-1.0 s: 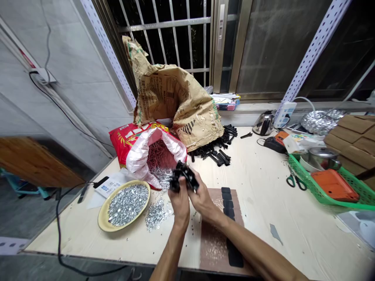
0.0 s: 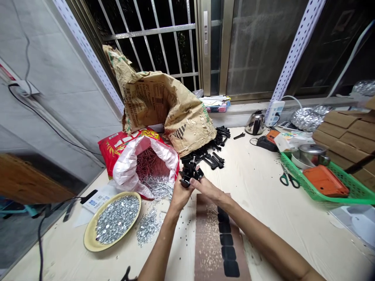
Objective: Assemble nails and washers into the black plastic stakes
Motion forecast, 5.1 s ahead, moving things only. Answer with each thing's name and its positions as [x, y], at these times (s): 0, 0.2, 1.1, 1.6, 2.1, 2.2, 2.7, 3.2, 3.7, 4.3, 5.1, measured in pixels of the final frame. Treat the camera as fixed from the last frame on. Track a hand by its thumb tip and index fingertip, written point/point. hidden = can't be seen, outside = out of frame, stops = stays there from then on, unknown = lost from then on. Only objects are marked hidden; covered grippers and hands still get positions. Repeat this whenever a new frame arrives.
bunch of black plastic stakes: [190, 173] [187, 175] [213, 166] [209, 174] [205, 178] stops
black plastic stake with nail: hidden hidden hidden hidden [242, 206] [239, 215] [211, 196] [202, 211] [195, 213] [206, 216] [210, 231]
left hand: [199, 182]/[191, 171] [198, 181]/[193, 174] [211, 173]/[212, 161] [200, 181]/[207, 167] [236, 193]/[246, 179] [231, 202]/[241, 187] [170, 231]/[171, 231] [167, 224]/[166, 225] [167, 226]/[167, 229] [184, 239]/[188, 234] [184, 237]/[187, 237]
right hand: [193, 178]/[187, 168] [201, 165]/[198, 156] [217, 168]/[217, 163] [219, 175]/[219, 170] [216, 181]/[211, 182] [212, 186]/[209, 186] [206, 199]/[204, 195] [196, 213]/[191, 212] [191, 214]/[183, 211] [201, 214]/[192, 211] [205, 229]/[196, 225]

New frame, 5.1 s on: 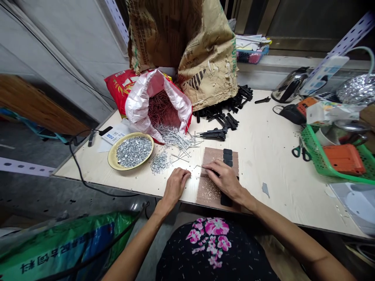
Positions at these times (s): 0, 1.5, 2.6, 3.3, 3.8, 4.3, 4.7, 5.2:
black plastic stake with nail: [214, 173] [233, 171] [234, 167] [232, 171] [241, 169] [254, 166] [233, 178] [272, 159]
left hand: [188, 174]/[190, 175] [196, 163]/[195, 162] [198, 160]/[196, 162] [197, 160]/[197, 162] [204, 159]/[202, 161] [212, 155]/[210, 158] [219, 160]/[220, 167] [219, 169]/[218, 159]
right hand: [210, 170]/[202, 167] [205, 168]/[201, 165] [204, 164]/[204, 165] [204, 165]/[203, 164] [212, 165]/[209, 163] [219, 161]/[217, 159] [230, 175]/[229, 170] [242, 153]/[238, 151]

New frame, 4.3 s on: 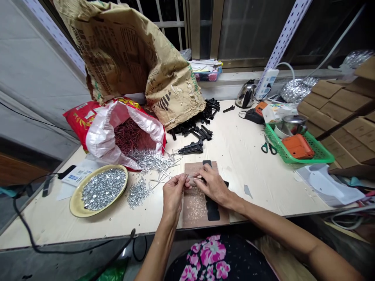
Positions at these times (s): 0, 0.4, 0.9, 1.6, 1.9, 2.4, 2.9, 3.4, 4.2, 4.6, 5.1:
black plastic stake with nail: [214, 182] [220, 182] [231, 164] [230, 173] [231, 166] [231, 176] [248, 168] [250, 171] stops
black plastic stake with nail: hidden hidden hidden hidden hidden hidden hidden [193, 149] [190, 166] [184, 184] [189, 183]
left hand: [186, 175]/[186, 177] [194, 178]/[198, 184] [197, 186]/[196, 175] [202, 189]/[200, 177] [202, 189]/[200, 177] [202, 189]/[200, 177] [199, 190]/[197, 178] [149, 208]/[150, 200] [149, 195]/[151, 197] [154, 189]/[155, 190] [157, 190]/[157, 185]
right hand: [195, 178]/[193, 177] [208, 190]/[207, 184] [215, 163]/[212, 162] [220, 179]/[218, 183] [220, 174]/[220, 180] [216, 178]/[216, 179] [228, 166]/[228, 166] [178, 155]/[180, 154] [176, 168]/[176, 167] [168, 188]/[162, 185] [170, 189]/[167, 186]

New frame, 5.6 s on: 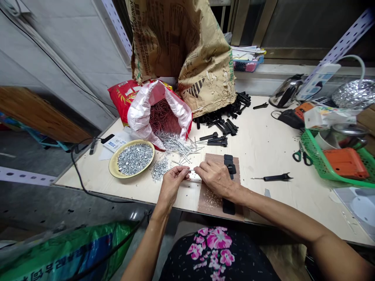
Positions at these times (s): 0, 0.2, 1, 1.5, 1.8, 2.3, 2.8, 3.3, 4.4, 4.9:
black plastic stake with nail: [219, 170] [221, 170] [222, 175] [227, 174] [236, 173] [252, 167] [255, 166] [256, 176] [266, 161] [268, 163]
left hand: [188, 170]/[188, 169] [191, 171]/[190, 169] [197, 171]/[196, 171] [201, 169]/[202, 170] [205, 164]/[210, 167] [217, 178]/[217, 164] [217, 177]/[217, 164] [217, 177]/[216, 164] [213, 176]/[214, 164] [173, 178]/[174, 172]
right hand: [199, 171]/[198, 172] [200, 171]/[199, 172] [203, 173]/[201, 172] [210, 173]/[207, 172] [220, 171]/[218, 171] [238, 169]/[236, 171] [240, 172]/[238, 175] [239, 177]/[238, 180] [244, 155]/[242, 155] [209, 145]/[208, 145]

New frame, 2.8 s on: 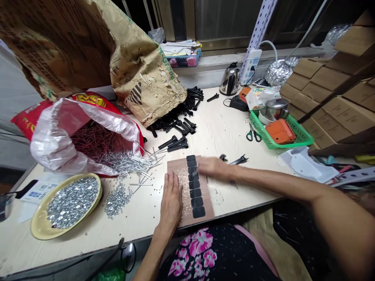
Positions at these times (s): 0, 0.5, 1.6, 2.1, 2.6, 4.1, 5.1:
black plastic stake with nail: [215, 163] [218, 173] [223, 154] [227, 154] stops
black plastic stake with nail: hidden hidden hidden [172, 146] [170, 153] [158, 191] [170, 188]
left hand: [181, 188]/[179, 174] [182, 188]/[178, 174] [178, 189]/[176, 175] [125, 214]/[126, 205] [127, 203]/[128, 200] [133, 195]/[136, 189] [145, 190]/[147, 185]
right hand: [201, 175]/[201, 178] [201, 180]/[202, 183] [200, 157]/[200, 156] [168, 155]/[169, 155] [171, 152]/[170, 152] [150, 192]/[145, 189] [155, 189]/[155, 187]

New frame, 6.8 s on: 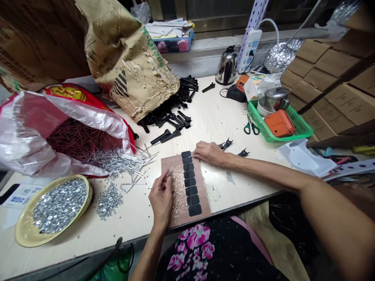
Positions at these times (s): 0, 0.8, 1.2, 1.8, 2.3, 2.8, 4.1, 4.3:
black plastic stake with nail: [212, 151] [226, 143] [231, 145] stops
black plastic stake with nail: [171, 137] [171, 137] [170, 141] [177, 150] [146, 195] [161, 185] [186, 177] [189, 177]
left hand: [173, 180]/[169, 172] [170, 182]/[169, 172] [137, 208]/[139, 198] [115, 212]/[120, 210] [104, 208]/[108, 205] [115, 201]/[117, 198] [149, 186]/[153, 185] [154, 185]/[157, 184]
right hand: [197, 174]/[200, 178] [199, 151]/[200, 151] [158, 148]/[161, 147] [165, 154]/[162, 152] [128, 202]/[123, 201] [133, 197]/[131, 194] [162, 184]/[163, 183] [166, 183]/[166, 183]

